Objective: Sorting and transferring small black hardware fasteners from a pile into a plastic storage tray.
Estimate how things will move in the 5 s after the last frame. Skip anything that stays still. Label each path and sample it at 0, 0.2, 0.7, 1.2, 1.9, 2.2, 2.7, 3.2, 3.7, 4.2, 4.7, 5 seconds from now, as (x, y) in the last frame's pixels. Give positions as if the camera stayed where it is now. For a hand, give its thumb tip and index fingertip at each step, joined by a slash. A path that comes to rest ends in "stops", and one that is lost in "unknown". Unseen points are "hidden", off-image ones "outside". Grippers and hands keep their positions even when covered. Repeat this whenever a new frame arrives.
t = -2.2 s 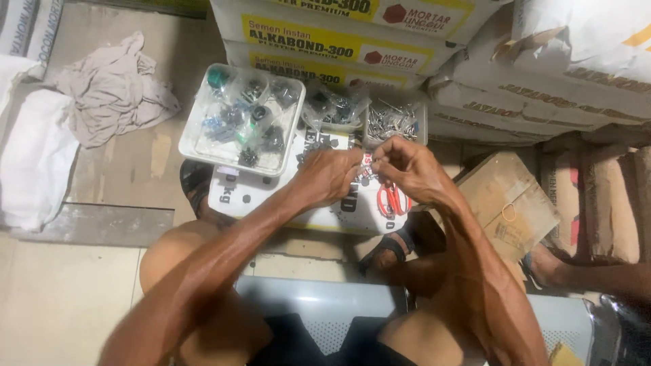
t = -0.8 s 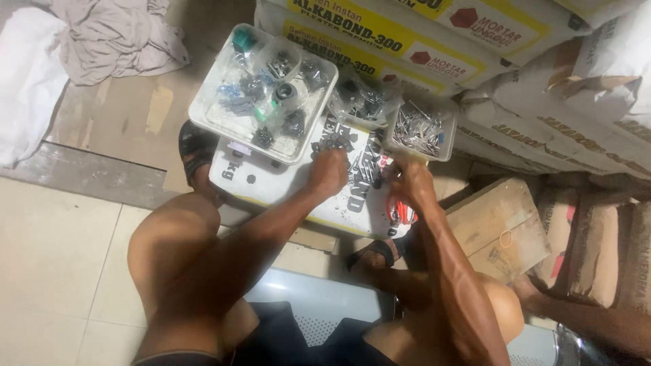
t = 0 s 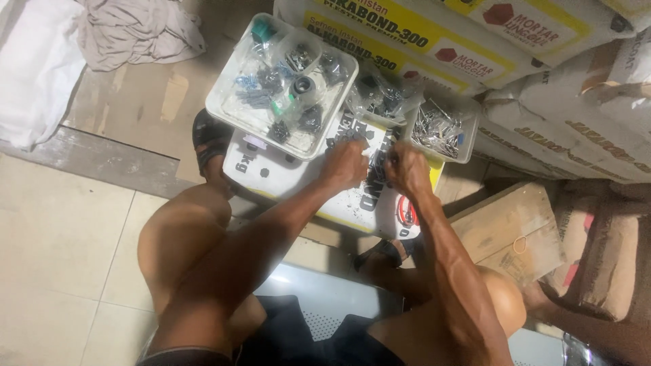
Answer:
silver nail: hidden hidden hidden hidden hidden hidden hidden (399, 162) (385, 167) (395, 156) (389, 167) (389, 162)
left hand: (364, 161)/(365, 159) (380, 157)/(393, 150) (381, 160)/(381, 167) (387, 155)/(382, 155) (355, 165)/(354, 169) (357, 167)/(356, 173) (365, 170)/(365, 175) (384, 167)/(388, 171) (367, 175)/(363, 181) (394, 161)/(392, 157) (383, 164)/(382, 166) (379, 170)/(378, 168)
right hand: (387, 164)/(389, 160) (394, 167)/(393, 162) (403, 162)/(397, 152) (395, 165)/(397, 156) (412, 185)/(409, 175) (406, 183)/(421, 177) (403, 175)/(407, 171) (409, 165)/(403, 154) (392, 175)/(389, 168) (396, 164)/(401, 155) (386, 177)/(390, 176) (386, 188)/(392, 184)

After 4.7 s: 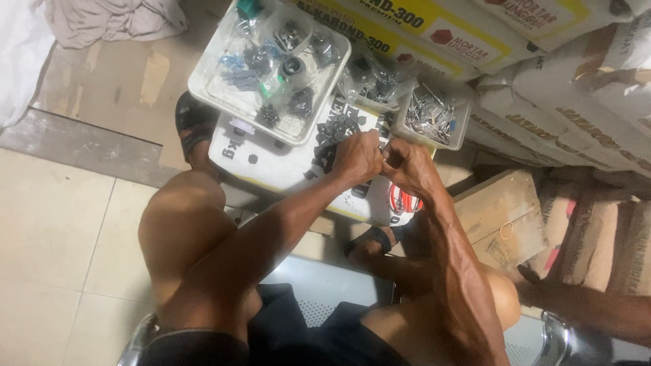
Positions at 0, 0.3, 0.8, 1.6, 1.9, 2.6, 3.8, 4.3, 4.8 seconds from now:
left hand: (376, 150)/(375, 152) (373, 156)/(372, 154) (350, 146)/(350, 145) (356, 151)/(353, 155) (380, 149)/(395, 134) (387, 153)/(388, 160) (378, 142)/(376, 151) (390, 179)/(389, 180) (386, 158)/(385, 146)
right hand: (380, 163)/(383, 162) (379, 175)/(386, 170) (395, 164)/(397, 158) (408, 166)/(407, 167) (407, 162)/(398, 156) (398, 159)/(394, 151) (418, 169)/(411, 172) (417, 159)/(413, 157) (399, 170)/(403, 161)

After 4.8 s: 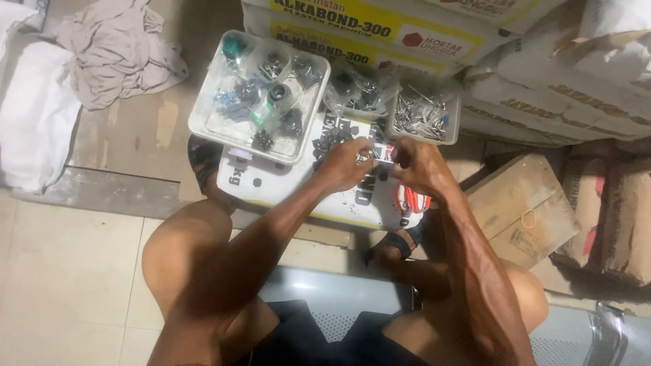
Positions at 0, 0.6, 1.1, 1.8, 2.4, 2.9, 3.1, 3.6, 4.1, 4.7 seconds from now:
silver nail: hidden hidden hidden hidden hidden (380, 150) (381, 151) (375, 157) (391, 140) (378, 158)
left hand: (374, 163)/(373, 152) (373, 160)/(378, 163) (382, 145)/(381, 145) (344, 156)/(343, 153) (351, 165)/(350, 161) (372, 153)/(374, 147) (378, 149)/(380, 148) (369, 142)/(370, 142) (375, 136)/(374, 138) (377, 149)/(372, 157)
right hand: (389, 172)/(392, 163) (395, 161)/(390, 155) (384, 155)/(385, 148) (396, 184)/(388, 170) (402, 157)/(398, 154) (391, 163)/(391, 159) (388, 166)/(388, 161) (381, 155)/(380, 146) (400, 139)/(402, 133) (380, 160)/(380, 153)

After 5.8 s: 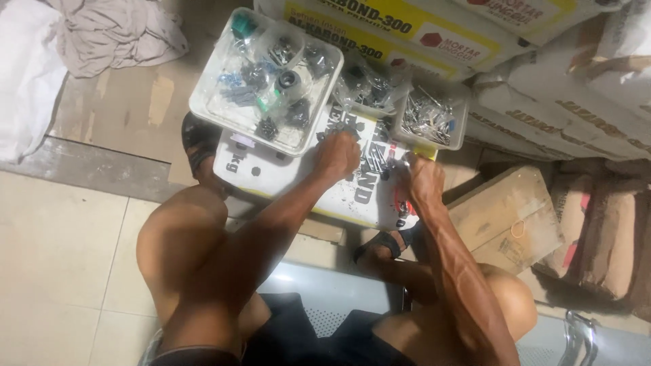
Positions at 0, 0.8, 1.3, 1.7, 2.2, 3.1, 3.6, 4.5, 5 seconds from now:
silver nail: hidden hidden (415, 132) (425, 139) (402, 142) (394, 136) hidden hidden hidden
left hand: (354, 151)/(351, 156) (351, 158)/(350, 165) (356, 163)/(350, 166) (387, 141)/(391, 135) (385, 136)/(387, 126) (385, 132)/(390, 126) (375, 154)/(373, 151) (352, 155)/(351, 159) (374, 151)/(371, 155)
right hand: (413, 172)/(412, 173) (378, 152)/(379, 150) (417, 142)/(415, 132) (433, 140)/(434, 136) (410, 141)/(409, 143) (396, 144)/(394, 128) (409, 173)/(406, 181) (408, 171)/(408, 172) (425, 170)/(423, 166)

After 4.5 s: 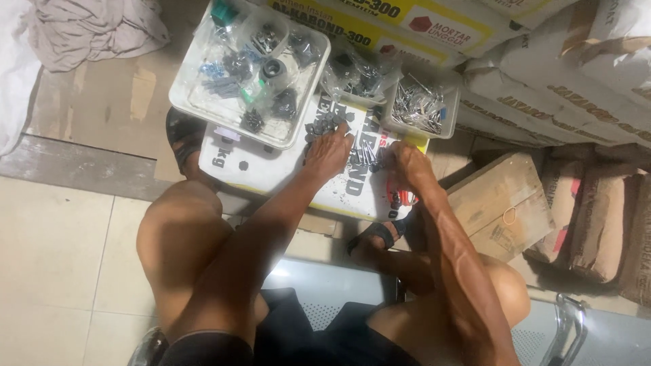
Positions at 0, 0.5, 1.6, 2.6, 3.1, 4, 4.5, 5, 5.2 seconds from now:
silver nail: hidden (409, 153) (391, 138) hidden hidden hidden hidden hidden hidden
silver nail: hidden hidden hidden hidden hidden (384, 152) (369, 147) stops
small black washer: hidden hidden hidden hidden hidden hidden (356, 133) (359, 139) (363, 145)
left hand: (341, 146)/(340, 150) (362, 141)/(360, 144) (377, 131)/(376, 123) (368, 159)/(367, 155) (338, 160)/(340, 158) (342, 153)/(340, 155) (354, 137)/(354, 129) (358, 140)/(362, 134) (357, 147)/(364, 148)
right hand: (399, 159)/(399, 161) (414, 158)/(413, 154) (405, 150)/(400, 138) (406, 159)/(404, 159) (388, 170)/(390, 167) (392, 161)/(388, 159) (375, 163)/(372, 141) (373, 162)/(368, 147) (374, 161)/(371, 150)

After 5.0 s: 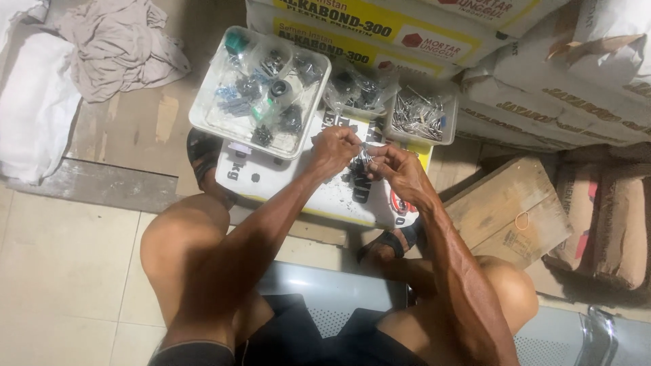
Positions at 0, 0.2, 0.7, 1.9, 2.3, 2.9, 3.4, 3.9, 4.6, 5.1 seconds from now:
silver nail: (364, 150) (366, 155) (383, 157) hidden hidden hidden hidden hidden hidden hidden
silver nail: hidden hidden hidden hidden hidden (359, 154) (354, 160) (353, 163) (358, 161) (372, 155)
left hand: (359, 147)/(363, 142) (359, 154)/(366, 154) (371, 160)/(378, 156) (342, 155)/(338, 164) (338, 145)/(338, 156) (340, 149)/(343, 151) (338, 154)/(338, 159) (331, 161)/(334, 164) (344, 153)/(347, 148) (361, 158)/(370, 148)
right hand: (373, 167)/(368, 153) (374, 166)/(370, 155) (389, 165)/(390, 161) (370, 169)/(366, 164) (366, 170)/(361, 163) (364, 162)/(359, 162) (361, 165)/(357, 163) (361, 167)/(355, 165) (365, 165)/(358, 158) (382, 159)/(383, 157)

